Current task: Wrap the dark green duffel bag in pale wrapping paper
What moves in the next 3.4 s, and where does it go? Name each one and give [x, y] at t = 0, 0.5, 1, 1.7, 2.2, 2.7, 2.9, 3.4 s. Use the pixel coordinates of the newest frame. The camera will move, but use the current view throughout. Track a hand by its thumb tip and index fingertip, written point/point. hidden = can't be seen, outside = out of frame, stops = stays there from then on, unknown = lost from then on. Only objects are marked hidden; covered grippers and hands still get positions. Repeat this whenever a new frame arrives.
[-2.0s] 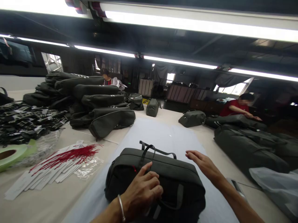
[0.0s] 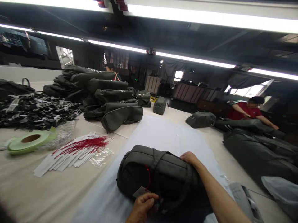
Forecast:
dark green duffel bag with hang tag: [163, 181] [163, 182] [164, 176] [162, 175] [157, 171] [162, 178] [158, 175] [157, 177]
left hand: [154, 199]/[156, 198] [119, 169]/[119, 164] [128, 158]/[129, 153] [124, 156]/[127, 151] [126, 161]/[122, 156] [127, 156]/[126, 151] [126, 156]/[126, 150] unknown
right hand: [178, 154]/[180, 157] [216, 170]/[212, 171] [217, 182]/[208, 180] [214, 183]/[206, 181] unknown

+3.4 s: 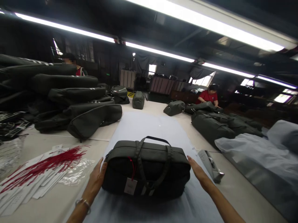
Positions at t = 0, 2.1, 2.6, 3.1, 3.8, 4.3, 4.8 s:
dark green duffel bag with hang tag: [146, 169] [144, 178] stops
pale wrapping paper sheet: [149, 136] [154, 134] [157, 132] [149, 155] [146, 163] [146, 164] [147, 165]
right hand: [189, 156]/[186, 154] [162, 120]/[163, 121] unknown

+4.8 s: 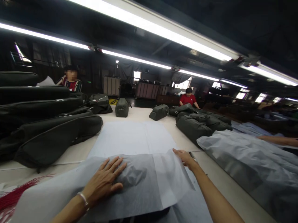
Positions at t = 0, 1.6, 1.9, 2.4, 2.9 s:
pale wrapping paper sheet: [130, 185] [135, 174] [135, 173] [129, 172] [132, 171]
left hand: [123, 185]/[127, 164] [123, 200]/[130, 180] [123, 201]/[130, 181] outside/[121, 208] unknown

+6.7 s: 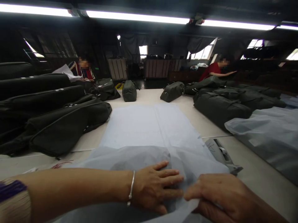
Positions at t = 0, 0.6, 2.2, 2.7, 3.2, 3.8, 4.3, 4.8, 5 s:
pale wrapping paper sheet: [144, 177] [143, 176] [149, 178] [148, 181] [145, 183] [148, 188] [150, 186] [143, 180] [141, 181]
left hand: [169, 209]/[185, 192] [164, 202]/[174, 198] unknown
right hand: [191, 204]/[184, 204] [185, 188]/[176, 165] [171, 148]/[174, 153] [167, 148]/[170, 152] [167, 147]/[170, 150] [170, 147]/[174, 151] [167, 149]/[170, 152] stops

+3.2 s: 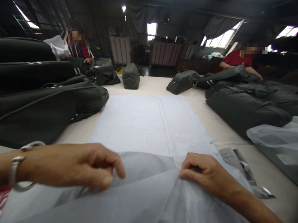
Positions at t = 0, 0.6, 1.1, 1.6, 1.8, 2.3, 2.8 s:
pale wrapping paper sheet: [140, 192] [144, 207] [148, 203] [138, 200] [131, 222] outside outside
left hand: [119, 180]/[123, 173] [182, 215]/[197, 203] [159, 214]/[162, 220] unknown
right hand: [180, 171]/[186, 177] [192, 182]/[197, 188] [181, 174]/[185, 179] [181, 173]/[185, 176] [181, 175]/[185, 177] [179, 175]/[183, 173] outside/[238, 176]

